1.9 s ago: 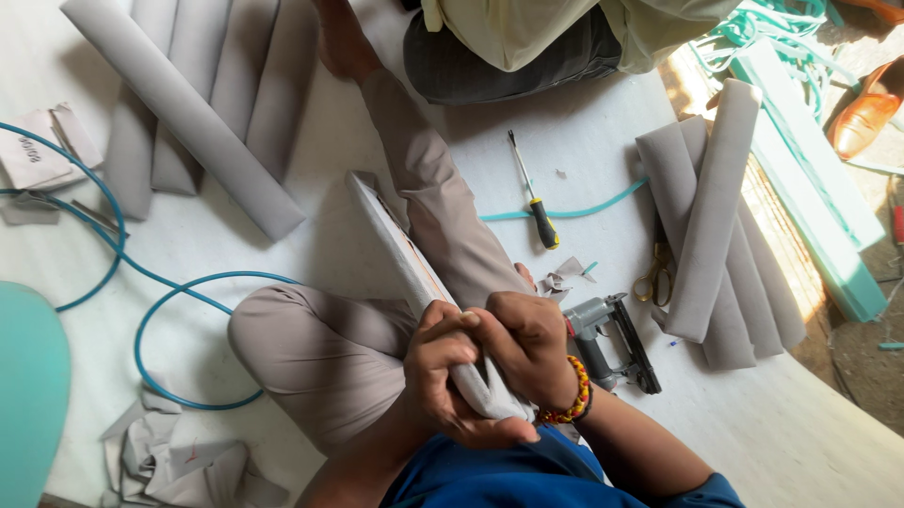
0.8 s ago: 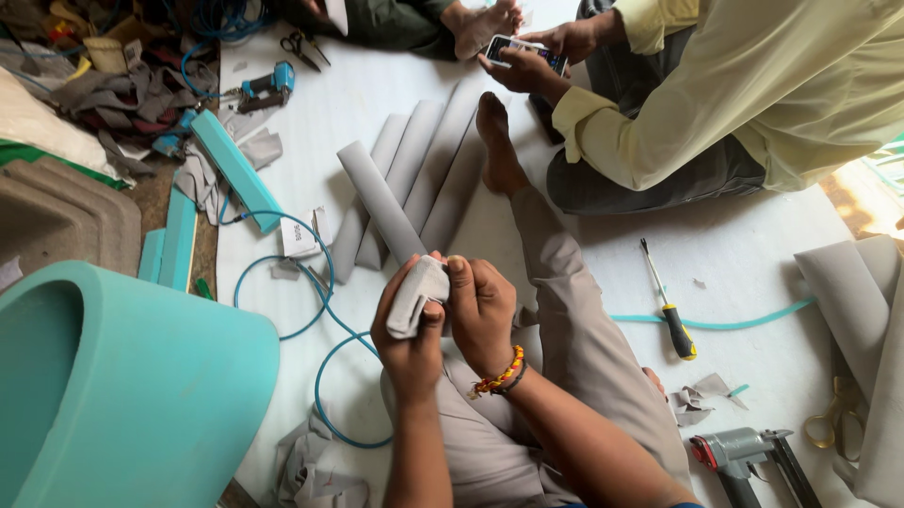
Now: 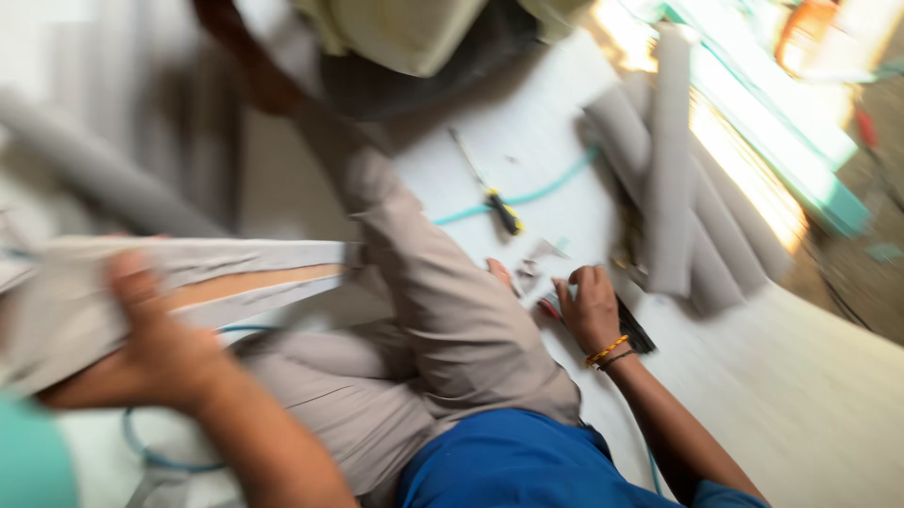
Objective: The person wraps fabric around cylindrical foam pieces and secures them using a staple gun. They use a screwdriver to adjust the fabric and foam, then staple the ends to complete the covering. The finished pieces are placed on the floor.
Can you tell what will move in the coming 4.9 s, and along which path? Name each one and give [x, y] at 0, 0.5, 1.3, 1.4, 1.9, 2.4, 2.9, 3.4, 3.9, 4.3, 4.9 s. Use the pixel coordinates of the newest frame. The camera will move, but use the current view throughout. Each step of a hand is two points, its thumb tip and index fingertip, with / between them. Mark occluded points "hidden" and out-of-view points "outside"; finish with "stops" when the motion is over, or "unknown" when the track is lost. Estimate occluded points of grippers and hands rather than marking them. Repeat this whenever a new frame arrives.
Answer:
grey fabric-covered foam slat: [177, 279] [262, 276] [260, 288] [262, 285] [260, 284] [256, 247] [269, 245] [210, 242] [197, 238] [175, 239] [202, 244]
grey and red pneumatic staple gun: [610, 313] [622, 321] [423, 276] [423, 277] [406, 287] [557, 286] [527, 314] stops
left hand: [96, 264]/[56, 291] [246, 245]/[190, 257] [288, 266]/[237, 260] [289, 265]/[238, 257] [294, 266]/[239, 257] [285, 243]/[196, 209] [285, 262]/[216, 202] [262, 251]/[186, 198] [231, 246]/[160, 212] [214, 245]/[147, 220] [207, 274]/[155, 233]
right hand: [555, 279]/[573, 280] [600, 340]/[620, 332] [449, 333]/[435, 313] [446, 335]/[432, 317] [423, 346]/[413, 333] [552, 297]/[571, 276] [424, 265]/[421, 223] [242, 272]/[226, 259] [228, 265]/[194, 265] [206, 264]/[174, 264] [262, 295]/[237, 283]

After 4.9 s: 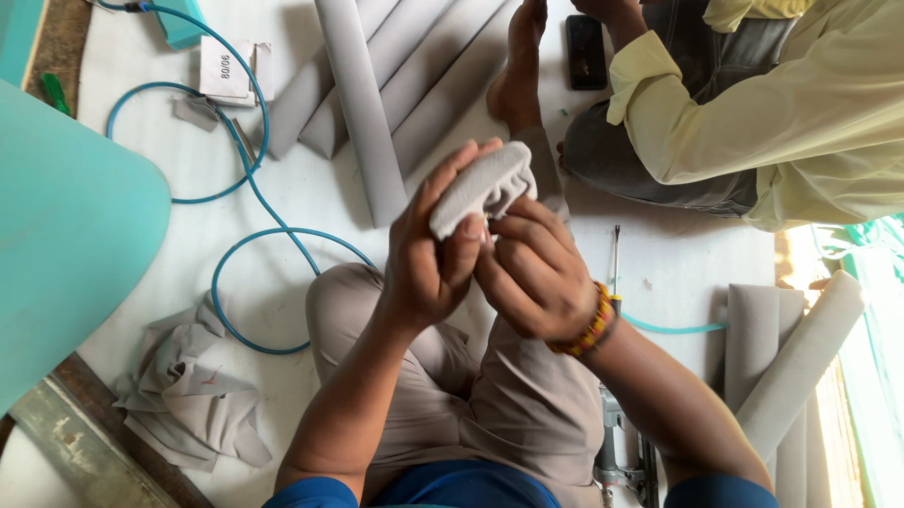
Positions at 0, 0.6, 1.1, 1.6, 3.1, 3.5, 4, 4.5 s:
grey fabric-covered foam slat: [483, 192] [517, 296] [519, 301] [520, 309] [341, 211] [338, 248] [441, 273] [465, 292]
grey and red pneumatic staple gun: [624, 444] [621, 426] [679, 420] [593, 455] outside stops
left hand: [472, 220]/[461, 158] [513, 315]/[514, 259] [515, 326]/[516, 264] [512, 324]/[521, 270] [278, 194]/[332, 160] [256, 192]/[293, 167] [279, 216]/[334, 188] [464, 347]/[448, 226]
right hand: [479, 264]/[480, 243] [588, 443]/[619, 442] [665, 443]/[672, 432] [547, 486]/[559, 444] [613, 411]/[633, 401] [485, 373]/[499, 315] [576, 363]/[591, 330] [517, 291]/[498, 249]

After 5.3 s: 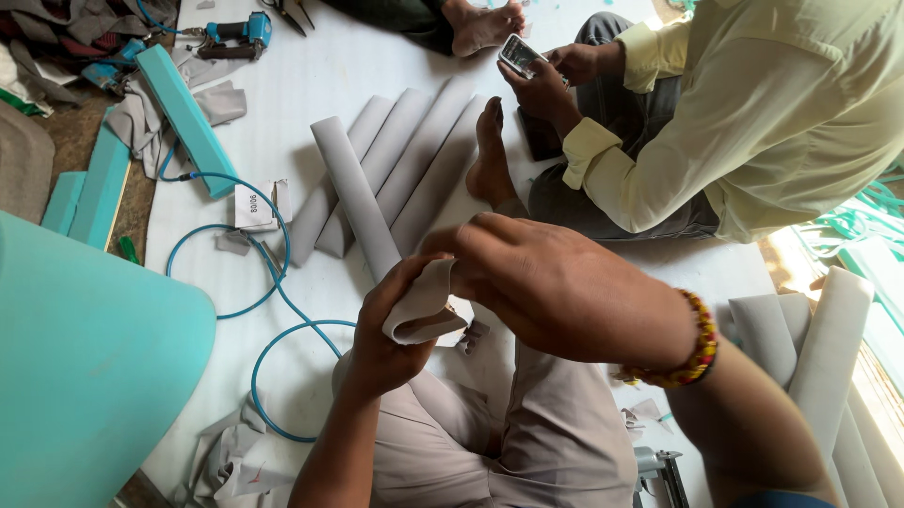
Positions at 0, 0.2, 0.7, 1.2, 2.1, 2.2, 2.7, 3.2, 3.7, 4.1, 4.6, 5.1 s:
grey fabric-covered foam slat: [428, 306] [437, 311] [419, 285] [419, 283] [459, 337] [456, 335] [462, 338] [465, 335] [444, 294] [420, 292] [433, 289] [447, 292]
grey and red pneumatic staple gun: [654, 474] [654, 474] [654, 474] [654, 474] [654, 474] [654, 474] [654, 474] [654, 474] [654, 474] [667, 488] [644, 503] [636, 381]
left hand: [450, 311]/[438, 263] [449, 310]/[450, 271] [444, 298]/[443, 241] [447, 298]/[451, 268] [485, 336]/[498, 286] [485, 336]/[498, 285] [483, 343]/[477, 277] [487, 354]/[479, 280] [476, 281]/[454, 262] [414, 258]/[386, 243] [429, 262]/[404, 240] [473, 280]/[448, 255]
right hand: [465, 300]/[445, 251] [445, 295]/[433, 258] [476, 254]/[407, 236] [428, 262]/[434, 251] [491, 319]/[487, 319] [493, 325]/[495, 350] [497, 315]/[495, 337] [498, 308]/[496, 331] [481, 297]/[479, 318] [652, 468]/[681, 477] outside/[645, 496] [589, 427]/[604, 407]

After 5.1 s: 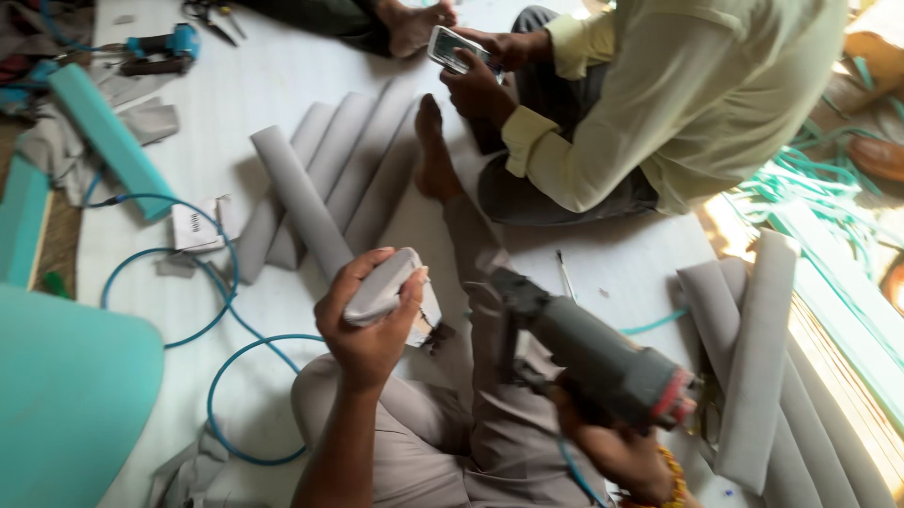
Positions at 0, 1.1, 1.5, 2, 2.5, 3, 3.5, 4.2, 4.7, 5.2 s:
grey fabric-covered foam slat: [393, 292] [381, 285] [398, 272] [447, 275] [441, 260] [447, 272] [428, 267] [395, 284] [400, 281] [414, 278]
grey and red pneumatic staple gun: [593, 353] [614, 339] [630, 412] [578, 463] [578, 463] [578, 463] [578, 463] [642, 422] [655, 422] [550, 345]
left hand: [419, 276]/[389, 254] [410, 272]/[367, 239] [434, 301]/[364, 214] [465, 292]/[415, 209] [448, 286]/[440, 208] [458, 297]/[444, 222] [433, 318]/[416, 227] [393, 295]/[373, 245] [399, 293]/[379, 245] [418, 291]/[399, 241]
right hand: [559, 405]/[570, 383] [605, 398]/[620, 361] [611, 432]/[628, 409] [528, 379]/[577, 317] [505, 297]/[517, 293] [481, 316]/[482, 307] [450, 312]/[461, 316] [613, 425]/[635, 419] [640, 433]/[670, 423] [553, 403]/[550, 373]

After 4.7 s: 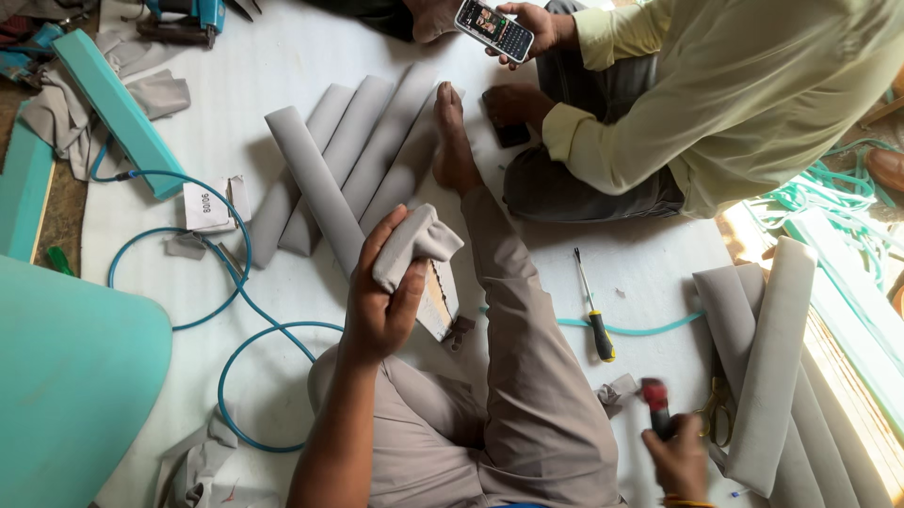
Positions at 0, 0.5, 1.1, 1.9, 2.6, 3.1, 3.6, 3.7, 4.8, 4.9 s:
grey fabric-covered foam slat: [420, 254] [434, 252] [440, 252] [402, 268] [398, 268] [527, 361] [540, 371] [539, 361] [529, 376] [532, 381]
grey and red pneumatic staple gun: [658, 412] [568, 327] [534, 326] [560, 317] [620, 325] [631, 437] [657, 474] stops
left hand: [418, 266]/[399, 215] [437, 266]/[420, 213] [444, 265]/[429, 209] [405, 280]/[417, 246] [404, 283]/[386, 244] [514, 380]/[529, 325] [560, 390]/[576, 348] [573, 395]/[581, 346] [391, 339]/[397, 360] [385, 349]/[392, 367]
right hand: [642, 422]/[673, 414] [565, 387]/[564, 357] [582, 336]/[551, 347] [546, 380]/[546, 362] [601, 381]/[616, 340] [595, 445]/[616, 416] [628, 424]/[663, 371] [634, 409]/[674, 360] [443, 414]/[477, 351] [410, 426]/[427, 361]

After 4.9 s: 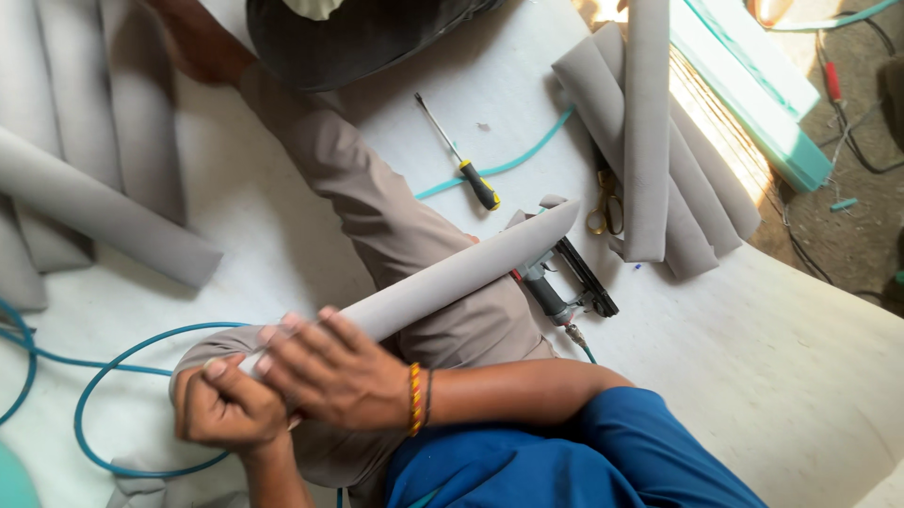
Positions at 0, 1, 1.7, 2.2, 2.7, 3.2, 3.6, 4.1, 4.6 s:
grey fabric-covered foam slat: [410, 296] [380, 287] [402, 270] [397, 273] [376, 298] [231, 358] [280, 338] [268, 345] [291, 326]
left hand: [209, 362]/[241, 365] [284, 397]/[220, 346] [235, 331]/[238, 327] [220, 348]/[237, 343] [204, 345]/[197, 333] outside [79, 280]/[94, 200] [85, 367]/[65, 246] [273, 375]/[191, 304]
right hand: [293, 418]/[273, 347] [532, 151]/[537, 160] [400, 253]/[408, 210] [350, 346]/[317, 314] [505, 238]/[508, 199] [348, 433]/[307, 367] [308, 342]/[270, 318] [333, 348]/[301, 317] [348, 325]/[315, 301]

